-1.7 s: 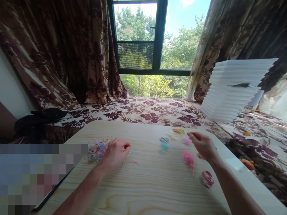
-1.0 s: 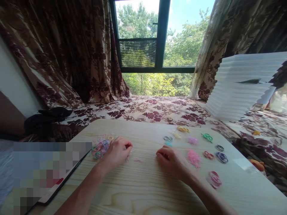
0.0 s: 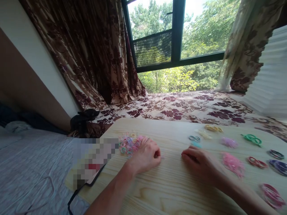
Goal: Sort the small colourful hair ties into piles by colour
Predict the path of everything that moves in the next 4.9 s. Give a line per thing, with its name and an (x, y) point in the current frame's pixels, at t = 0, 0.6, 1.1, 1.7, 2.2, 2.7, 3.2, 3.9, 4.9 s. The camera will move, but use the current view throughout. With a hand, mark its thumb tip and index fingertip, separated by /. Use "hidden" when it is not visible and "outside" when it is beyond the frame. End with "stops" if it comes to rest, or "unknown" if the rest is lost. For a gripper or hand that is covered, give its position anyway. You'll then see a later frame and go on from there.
small lilac hair tie: (161, 158) (167, 159) (183, 152) (230, 142) hidden hidden hidden hidden hidden
small pink hair tie: hidden hidden hidden hidden hidden (162, 156) (164, 159) (179, 157) (235, 156)
left hand: (160, 154)/(158, 158) (166, 156)/(167, 157) (169, 156)/(171, 156) (159, 148)/(162, 149) (156, 147)/(158, 150) (160, 153)/(160, 157) (162, 154)/(164, 158) (165, 154)/(167, 156) (153, 140)/(154, 142)
right hand: (184, 154)/(182, 159) (180, 153)/(176, 155) (186, 150)/(184, 153) (232, 138)/(230, 139) (217, 134)/(212, 133) (182, 156)/(179, 161) (181, 156)/(176, 157) (180, 156)/(179, 162) (238, 154)/(234, 159)

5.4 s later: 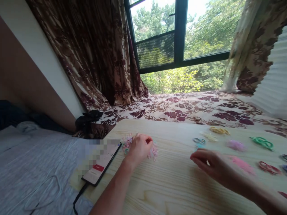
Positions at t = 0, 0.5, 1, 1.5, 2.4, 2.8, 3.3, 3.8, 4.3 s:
small pale yellow hair tie: hidden hidden (161, 152) (176, 163) (213, 139) (216, 139) hidden hidden hidden
left hand: (150, 141)/(153, 142) (157, 150)/(160, 152) (159, 148)/(161, 152) (173, 160)/(176, 163) (162, 144)/(164, 147) (159, 143)/(161, 146) (146, 137)/(148, 139) (151, 141)/(154, 138) (152, 140)/(154, 138)
right hand: (194, 158)/(193, 164) (184, 163)/(182, 171) (184, 162)/(180, 167) (182, 159)/(177, 158) (215, 138)/(212, 139) (220, 137)/(216, 138) (201, 144)/(197, 145) (184, 161)/(182, 166) (185, 161)/(182, 166)

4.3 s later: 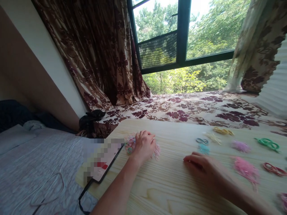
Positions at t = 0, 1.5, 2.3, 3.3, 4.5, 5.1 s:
small light blue hair tie: hidden (167, 148) (183, 158) (207, 149) hidden hidden
small pink hair tie: hidden hidden (180, 160) (175, 154) (181, 156) (181, 161)
left hand: (154, 140)/(156, 138) (165, 146)/(168, 146) (178, 161)/(180, 153) (174, 154)/(176, 151) (178, 157)/(181, 157) (178, 159)/(180, 164)
right hand: (187, 161)/(184, 166) (186, 160)/(183, 164) (184, 156)/(183, 162) (209, 145)/(208, 148) (186, 155)/(185, 164) (186, 158)/(183, 164)

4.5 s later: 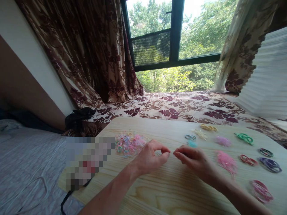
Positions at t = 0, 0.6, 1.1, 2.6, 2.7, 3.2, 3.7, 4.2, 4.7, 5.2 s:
small pink hair tie: (171, 153) (170, 157) (172, 158) (229, 157) (230, 154) hidden hidden hidden hidden hidden
small light blue hair tie: (158, 153) (158, 153) (158, 153) (158, 153) (158, 153) (158, 153) (158, 153) (161, 156) (165, 158) (171, 161)
left hand: (168, 153)/(171, 154) (167, 156)/(169, 161) (169, 157)/(170, 162) (158, 146)/(159, 152) (157, 146)/(158, 151) (153, 145)/(155, 148) (157, 151)/(160, 154) (155, 151)/(158, 156) (163, 154)/(164, 157) (166, 158)/(168, 162)
right hand: (175, 152)/(174, 160) (175, 154)/(172, 160) (174, 157)/(173, 162) (232, 155)/(235, 162) (231, 152)/(236, 161) (184, 152)/(187, 163) (175, 157)/(178, 168) (176, 158)/(177, 167) (174, 157)/(170, 155) (173, 159)/(169, 157)

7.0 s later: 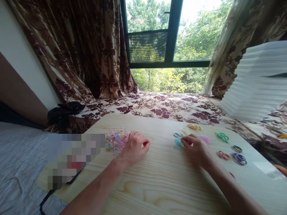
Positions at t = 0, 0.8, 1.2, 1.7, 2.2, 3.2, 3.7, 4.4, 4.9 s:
left hand: (148, 142)/(149, 147) (135, 133)/(137, 135) (134, 136)/(137, 137) (136, 134)/(139, 132) (136, 136)/(137, 139) (154, 146)/(155, 148) (157, 151)/(157, 149) (155, 144)/(157, 149) (156, 149)/(157, 152)
right hand: (182, 139)/(180, 142) (175, 142)/(172, 144) (165, 154)/(163, 158) (164, 153)/(162, 157) (164, 153)/(162, 156) (162, 149)/(160, 151) (160, 151)/(157, 150) (161, 149)/(160, 155) (161, 149)/(159, 147)

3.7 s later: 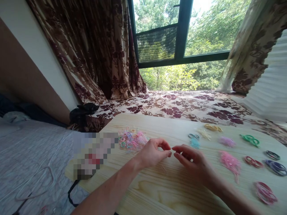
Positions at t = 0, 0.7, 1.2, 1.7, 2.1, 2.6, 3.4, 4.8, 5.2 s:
small pale yellow hair tie: (172, 152) (172, 149) (173, 151) (177, 150) (202, 136) (210, 137) hidden hidden hidden
small peach-pink hair tie: (163, 169) (163, 169) (163, 169) (163, 169) (163, 169) (163, 169) (163, 169) (164, 160) (169, 161)
left hand: (171, 152)/(171, 151) (169, 145)/(171, 151) (170, 150)/(171, 154) (169, 149)/(170, 152) (164, 141)/(165, 146) (163, 141)/(164, 146) (164, 160)/(168, 163) (162, 156)/(164, 159) (166, 156)/(169, 159)
right hand: (174, 152)/(171, 151) (175, 150)/(175, 157) (176, 151)/(174, 149) (178, 149)/(177, 152) (204, 135)/(202, 136) (214, 135)/(212, 135) (177, 158)/(175, 161) (177, 158)/(172, 158) (174, 157)/(171, 161)

